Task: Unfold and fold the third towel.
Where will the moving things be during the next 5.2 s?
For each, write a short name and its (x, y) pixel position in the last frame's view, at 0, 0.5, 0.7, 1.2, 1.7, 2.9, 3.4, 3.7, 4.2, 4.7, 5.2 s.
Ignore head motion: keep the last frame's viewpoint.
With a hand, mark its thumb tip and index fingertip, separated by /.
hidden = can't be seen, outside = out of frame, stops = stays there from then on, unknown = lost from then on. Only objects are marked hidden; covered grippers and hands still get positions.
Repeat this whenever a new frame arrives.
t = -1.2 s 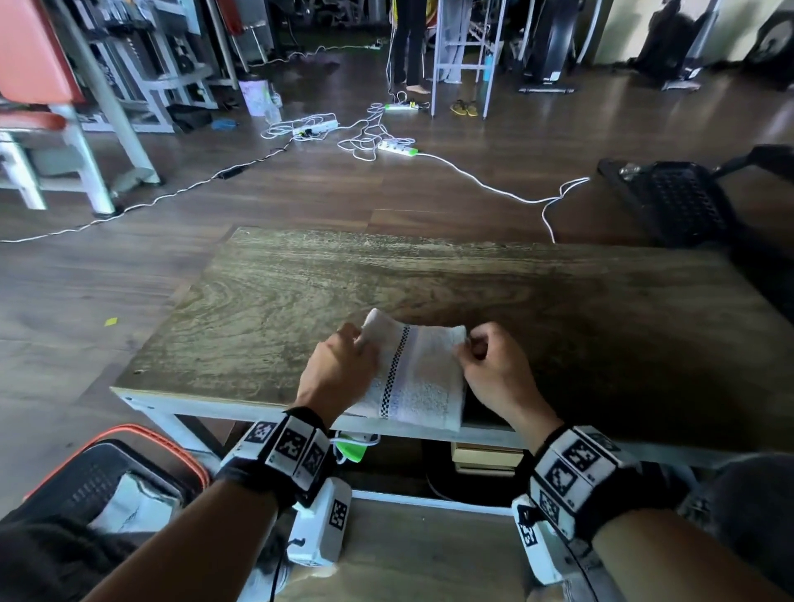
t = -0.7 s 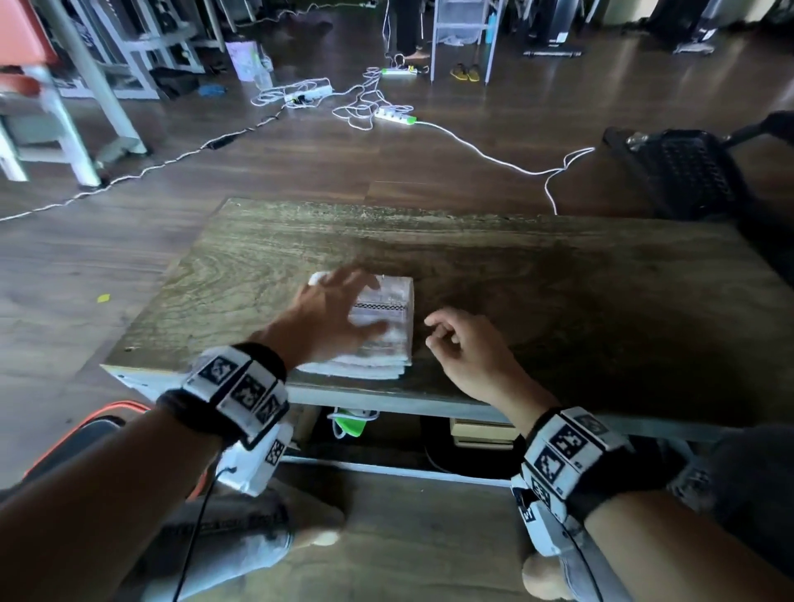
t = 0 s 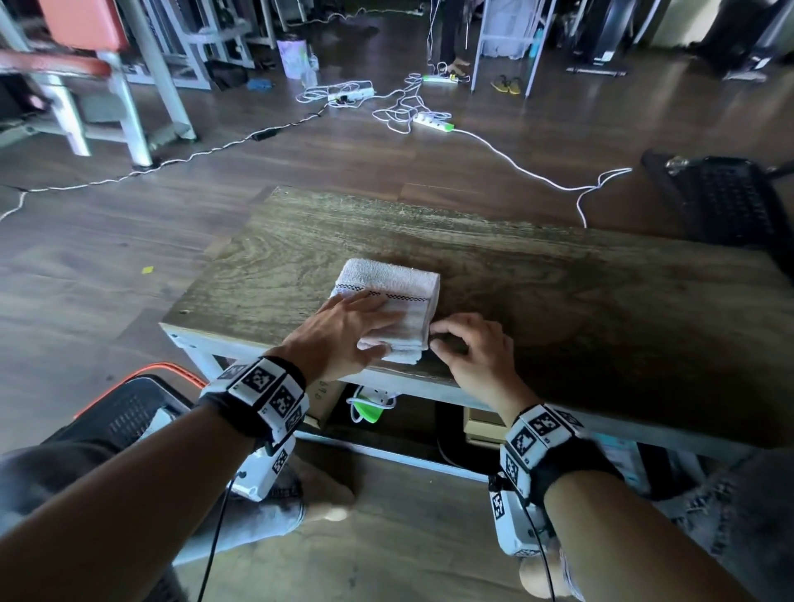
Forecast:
white towel with checkered stripe: (386, 308) (385, 308) (384, 309) (379, 309) (378, 308) (400, 331) (401, 330) (402, 341) (348, 334) (89, 351) (115, 484)
left hand: (392, 349)/(404, 305) (385, 322)/(401, 297) (377, 341)/(396, 310) (368, 344)/(378, 297) (393, 360)/(397, 300) (408, 313)/(410, 282) (389, 313)/(384, 282) (389, 321)/(347, 301) (334, 312)/(332, 308) (30, 323)/(26, 329) (80, 480)/(61, 495)
right hand: (430, 341)/(426, 333) (425, 357)/(422, 327) (424, 357)/(422, 333) (425, 358)/(421, 344) (424, 358)/(422, 344) (407, 304)/(423, 273) (417, 315)/(437, 284) (424, 328)/(457, 301) (401, 312)/(409, 320) (144, 326)/(156, 298) (143, 449)/(125, 432)

